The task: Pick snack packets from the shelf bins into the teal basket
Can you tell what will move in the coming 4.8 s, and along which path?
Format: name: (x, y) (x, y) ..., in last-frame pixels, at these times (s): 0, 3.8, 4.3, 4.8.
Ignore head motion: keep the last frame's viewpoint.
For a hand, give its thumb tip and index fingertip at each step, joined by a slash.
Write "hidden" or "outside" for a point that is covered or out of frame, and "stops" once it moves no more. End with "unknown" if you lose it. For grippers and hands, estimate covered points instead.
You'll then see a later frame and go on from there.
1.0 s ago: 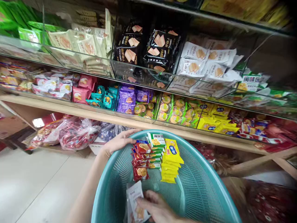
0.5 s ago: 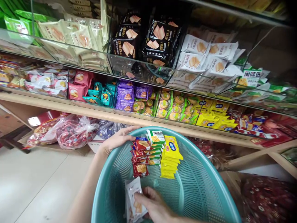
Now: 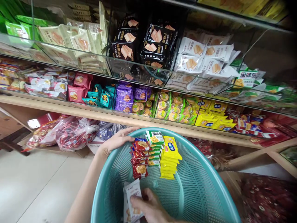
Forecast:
teal plastic basket: (165, 181) (164, 189) (164, 185) (165, 183)
bunch of white snack packets: (133, 201) (133, 196) (132, 194) (132, 193)
right hand: (132, 198)/(136, 196) (133, 205)/(139, 177) unknown

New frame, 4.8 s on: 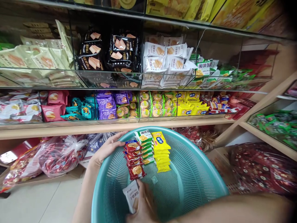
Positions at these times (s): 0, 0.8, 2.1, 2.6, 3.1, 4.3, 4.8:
teal plastic basket: (159, 177) (158, 177) hidden hidden (154, 137) (148, 153) (147, 153)
right hand: (132, 220)/(134, 180) (137, 220)/(133, 180) (197, 46)/(190, 41) (178, 54)/(174, 40) (181, 49)/(177, 37) unknown

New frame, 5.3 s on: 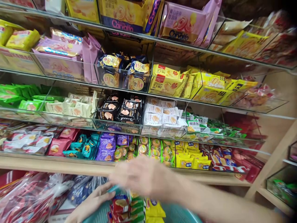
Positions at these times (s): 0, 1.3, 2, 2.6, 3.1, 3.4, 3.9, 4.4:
teal plastic basket: (146, 209) (145, 197) outside outside (144, 211) (143, 203) (145, 199) (143, 203)
white wafer packet: hidden (153, 107) (130, 189) outside hidden hidden hidden hidden
right hand: (128, 184)/(117, 180) (152, 110)/(150, 101) (133, 206)/(134, 165) outside (111, 219)/(120, 201) (155, 117)/(154, 114) (153, 120)/(152, 116) (158, 110)/(159, 108)

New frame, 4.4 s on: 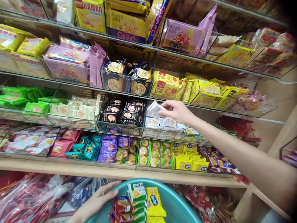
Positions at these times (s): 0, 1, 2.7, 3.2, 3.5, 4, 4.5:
teal plastic basket: (145, 203) outside outside outside outside (144, 205) (145, 200)
white wafer packet: (155, 110) outside hidden hidden outside hidden hidden
right hand: (159, 114)/(160, 112) outside unknown

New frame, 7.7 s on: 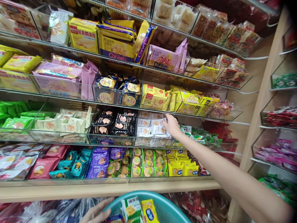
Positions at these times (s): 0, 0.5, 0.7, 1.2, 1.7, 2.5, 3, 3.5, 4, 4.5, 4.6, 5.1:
teal plastic basket: (144, 210) (145, 210) (144, 212) outside outside outside outside outside outside outside outside outside
white wafer packet: (159, 123) (159, 122) (159, 121) (149, 172) outside outside stops
white wafer packet: hidden hidden hidden (161, 131) (161, 131) (161, 131) (161, 131) (161, 131) (160, 129) (161, 125) (159, 126) outside
right hand: (164, 121)/(163, 116) (164, 119)/(163, 121) (164, 118)/(163, 119) (162, 167)/(159, 165) outside outside unknown

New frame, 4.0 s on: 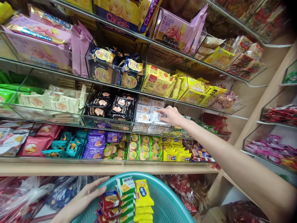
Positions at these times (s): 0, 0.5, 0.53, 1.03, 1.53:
teal plastic basket: (135, 201) (132, 208) (133, 209) outside outside
white wafer packet: (159, 116) (162, 111) (160, 112) outside outside
right hand: (161, 118)/(157, 111) (162, 115)/(162, 113) (162, 117)/(162, 114) outside outside

